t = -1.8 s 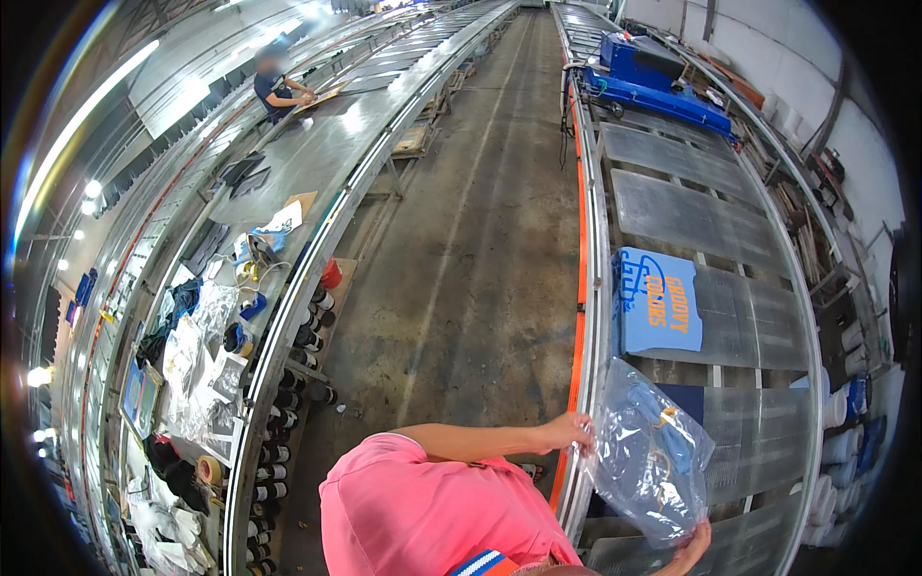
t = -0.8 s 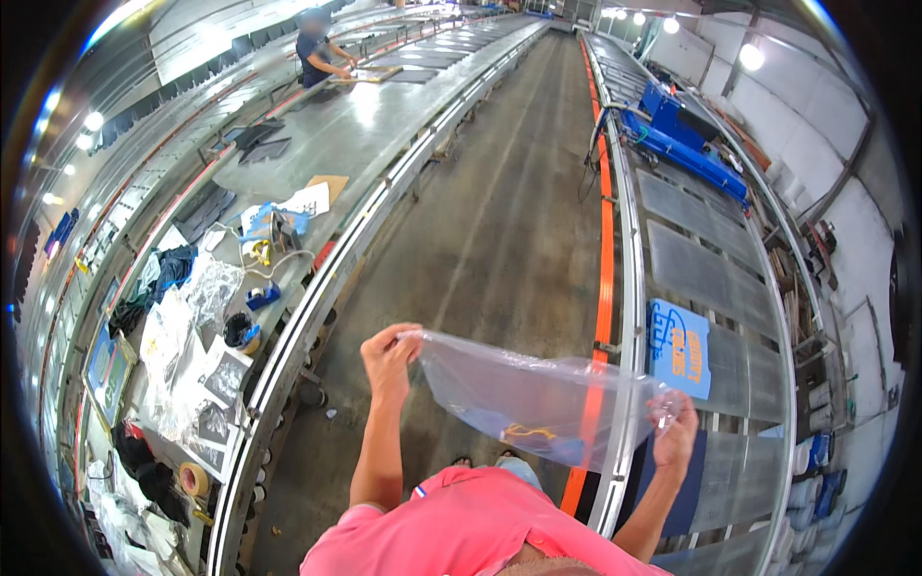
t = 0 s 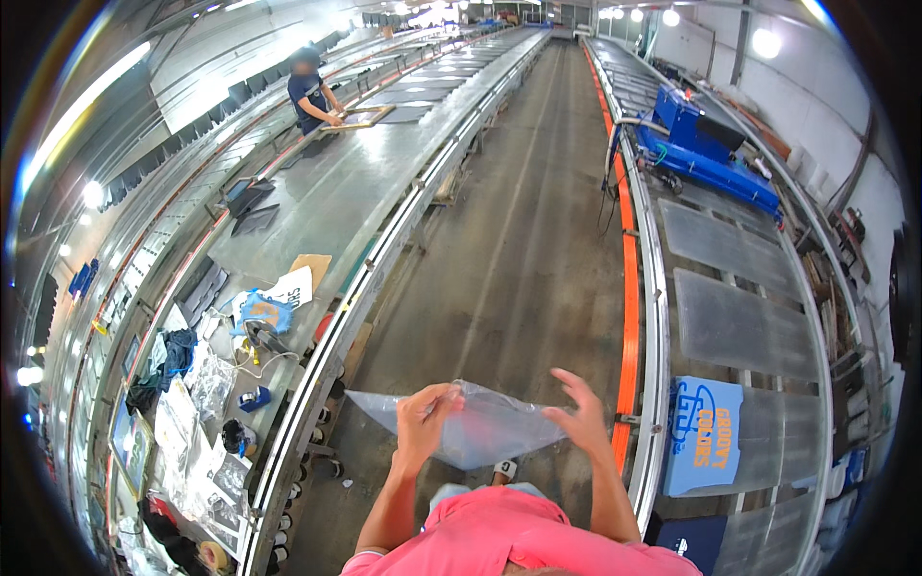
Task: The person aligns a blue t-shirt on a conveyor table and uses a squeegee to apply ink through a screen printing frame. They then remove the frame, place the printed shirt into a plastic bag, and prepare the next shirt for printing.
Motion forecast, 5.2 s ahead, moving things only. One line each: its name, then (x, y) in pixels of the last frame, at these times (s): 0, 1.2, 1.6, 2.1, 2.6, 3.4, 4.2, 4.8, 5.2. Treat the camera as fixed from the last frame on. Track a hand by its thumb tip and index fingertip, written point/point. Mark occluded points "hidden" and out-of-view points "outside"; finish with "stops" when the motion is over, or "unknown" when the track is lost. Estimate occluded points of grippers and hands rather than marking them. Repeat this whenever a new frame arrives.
clear plastic bag with rolled blue fabric: (483, 426) (460, 269) (439, 227) (442, 183) (420, 143) (367, 204) (355, 197) (342, 187) (348, 195)
left hand: (450, 396)/(455, 389) (453, 245)/(459, 244) (431, 207)/(435, 199) (394, 152)/(398, 145) (341, 127)/(342, 129) (293, 207)/(298, 210) (281, 202)/(285, 204) (270, 184)/(273, 189) (296, 243)/(299, 243)
right hand: (547, 412)/(561, 375) (479, 242)/(479, 237) (455, 207)/(453, 205) (476, 197)/(471, 190) (479, 145)/(477, 145) (383, 156)/(385, 158) (369, 146)/(370, 149) (364, 129)/(364, 131) (402, 170)/(402, 170)

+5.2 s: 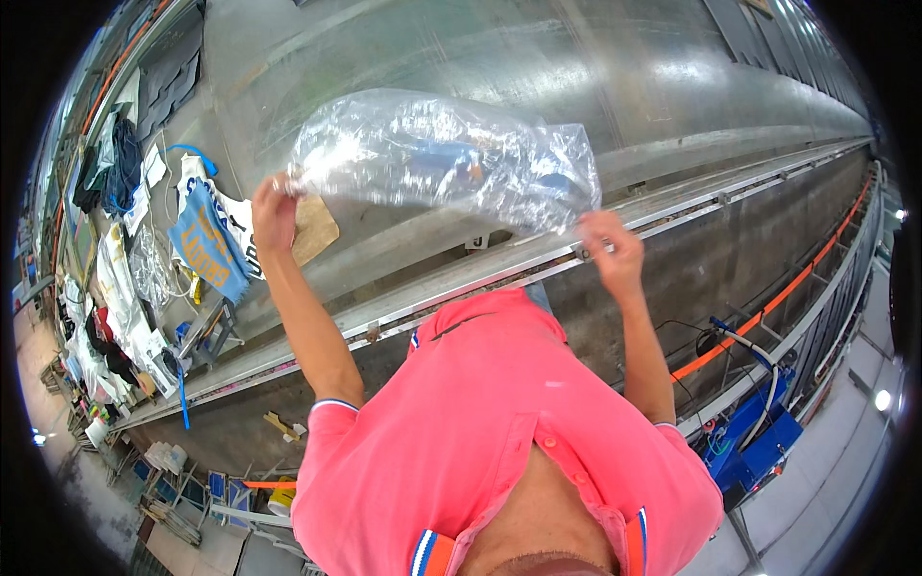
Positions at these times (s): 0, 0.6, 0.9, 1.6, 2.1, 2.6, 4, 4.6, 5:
clear plastic bag with rolled blue fabric: (447, 158) (443, 183) (458, 172) (481, 177) (478, 189) (476, 167) (397, 303) (332, 422) (271, 454)
left hand: (277, 185)/(285, 182) (325, 204)/(319, 187) (435, 173)/(450, 133) (394, 184)/(405, 148) (404, 220)/(420, 194) (409, 191)/(411, 150) (421, 324)/(411, 295) (300, 439)/(296, 416) (244, 478)/(236, 460)
right hand: (587, 235)/(586, 230) (518, 198)/(521, 168) (509, 180)/(504, 151) (549, 140)/(546, 114) (553, 227)/(543, 194) (552, 186)/(539, 142) (472, 311)/(468, 276) (410, 442)/(389, 431) (319, 455)/(305, 445)

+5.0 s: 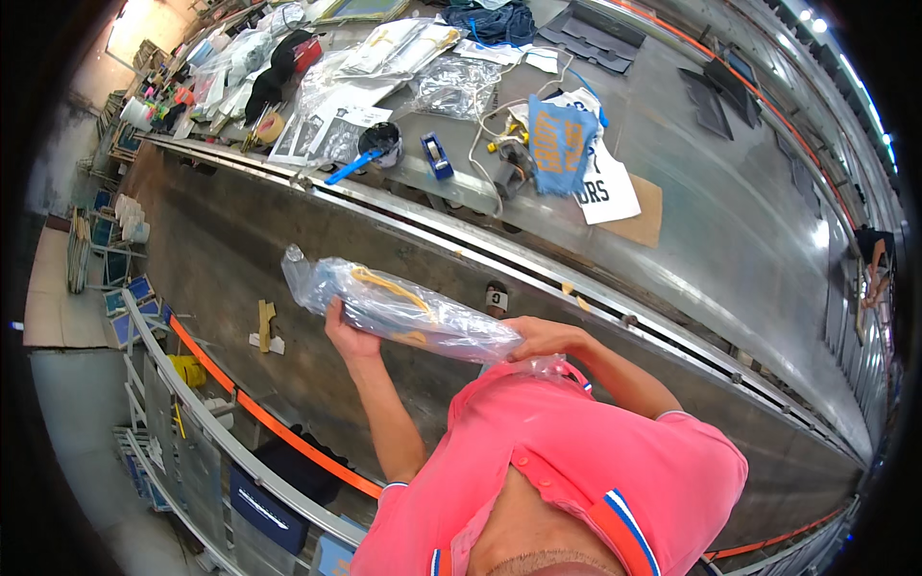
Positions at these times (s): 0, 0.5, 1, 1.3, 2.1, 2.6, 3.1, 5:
clear plastic bag with rolled blue fabric: (411, 312) (458, 68) (480, 101) (480, 101) (480, 101) (480, 101) (480, 101) hidden
plastic bag of white fabric with yellow ties: (386, 46) (386, 46) (386, 46) (386, 46) (374, 44) (372, 72) (372, 72) hidden
blue screen printing frame with burger design: (360, 7) (360, 7) (360, 7) (360, 7) (360, 7) (360, 7) (360, 7) outside
left hand: (330, 297)/(340, 276) (247, 76)/(254, 64) (301, 164)/(304, 166) (313, 134)/(316, 136) (359, 50)/(363, 50) (332, 72)/(340, 80) (339, 43)/(343, 47) (257, 115)/(275, 85)
right hand: (511, 357)/(488, 338) (441, 123)/(440, 115) (461, 164)/(487, 164) (462, 192)/(487, 198) (451, 241)/(459, 244) (467, 160)/(473, 162) (477, 166)/(485, 172) (325, 189)/(374, 157)

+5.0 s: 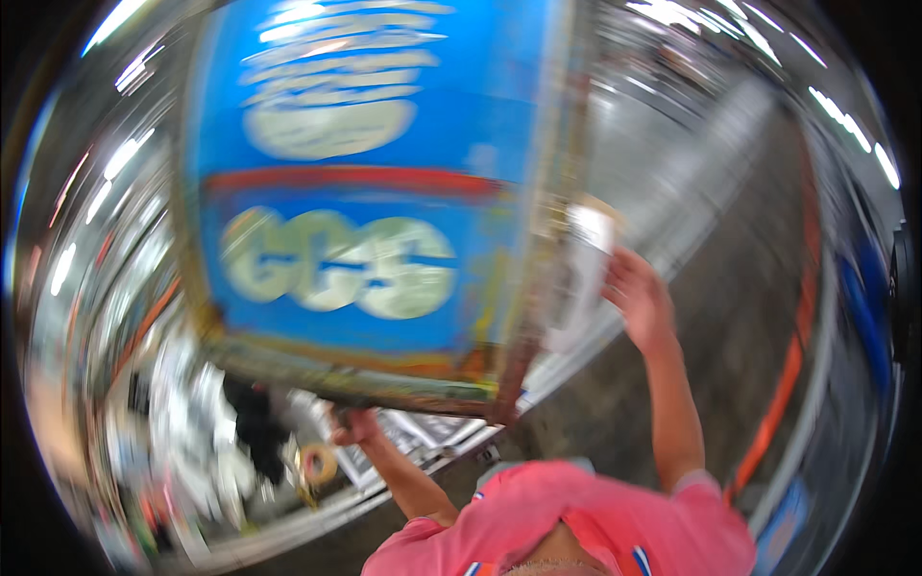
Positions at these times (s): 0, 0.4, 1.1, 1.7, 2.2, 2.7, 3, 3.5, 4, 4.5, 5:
blue screen printing frame with burger design: (367, 173) (696, 203) (766, 368) (776, 451) (763, 423) (738, 450) (734, 444) (757, 431) (752, 438) (753, 441) (748, 444)
left hand: (338, 439)/(325, 392) (451, 301)/(476, 275) (535, 225)/(573, 243) (652, 357)/(671, 376) (651, 341)/(645, 366) (668, 309)/(650, 292) (718, 313)/(709, 272) (714, 329)/(711, 288) (725, 327)/(716, 286) stops
right hand: (649, 261)/(610, 250) (766, 376)/(752, 360) (739, 502)/(742, 488) (711, 522)/(712, 514) (697, 506)/(694, 500) (740, 527)/(733, 530) (790, 437)/(788, 437) (797, 413)/(798, 394) (793, 412)/(793, 410) (794, 418)/(796, 413) (788, 424)/(791, 420)

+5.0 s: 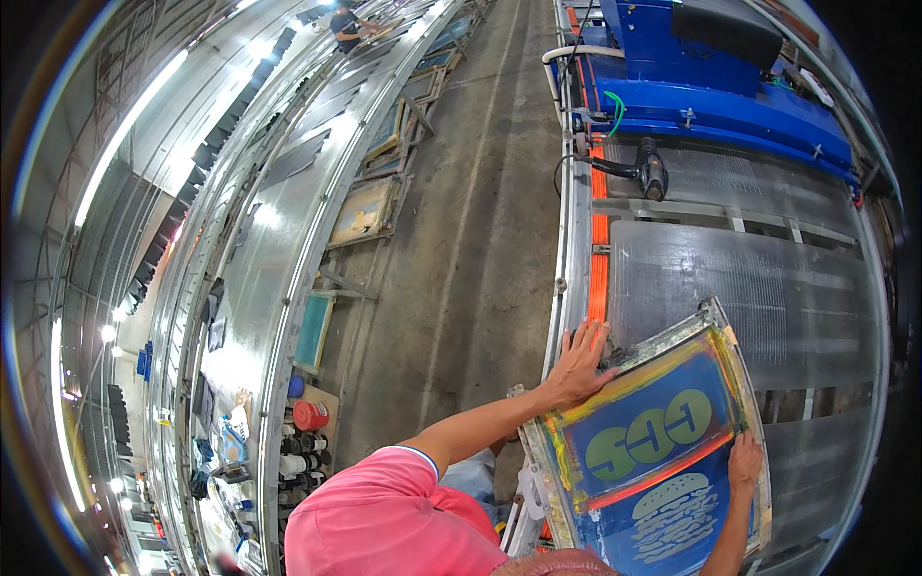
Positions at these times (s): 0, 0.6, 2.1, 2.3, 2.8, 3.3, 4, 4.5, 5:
left hand: (614, 370)/(604, 326) (615, 370)/(606, 326) (653, 426)/(667, 391) (653, 424)/(665, 386) unknown
right hand: (737, 447)/(740, 443) (740, 445)/(744, 433) (737, 449)/(740, 447) (735, 449)/(738, 449) (736, 461)/(740, 446) (736, 464)/(742, 441) (736, 459)/(739, 452) (723, 465)/(728, 461) (731, 452)/(733, 441)

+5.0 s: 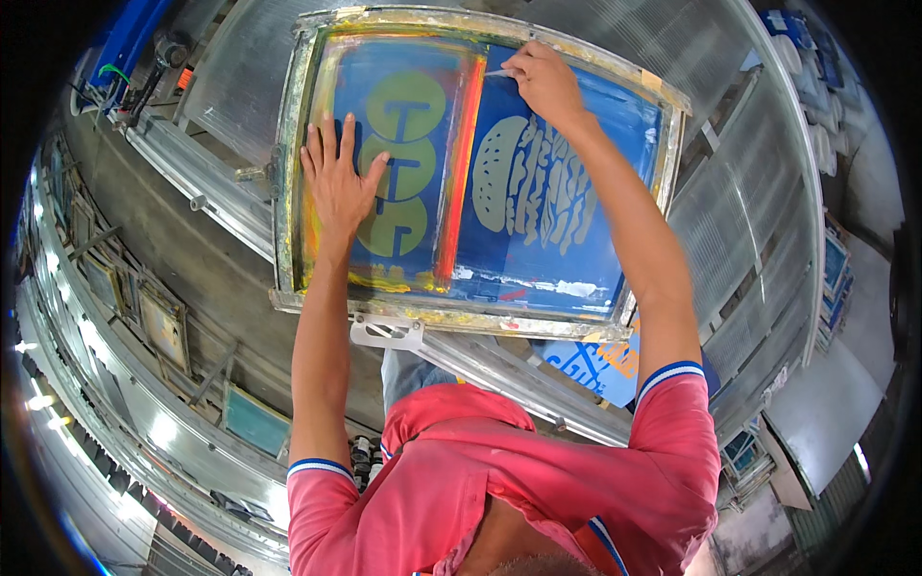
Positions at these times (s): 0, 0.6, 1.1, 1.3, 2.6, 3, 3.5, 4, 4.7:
strip of clear tape: (500, 73) (504, 96) (505, 149) (507, 214) (498, 481) (501, 524) (415, 429) (382, 414) (358, 434)
right hand: (519, 71)/(506, 61) (524, 106)/(516, 93) (526, 191)/(518, 173) (529, 276)/(521, 257) (554, 569)/(556, 557) (550, 537)/(589, 519) (417, 453)/(435, 440) (380, 415)/(366, 384) (366, 429)/(370, 424)

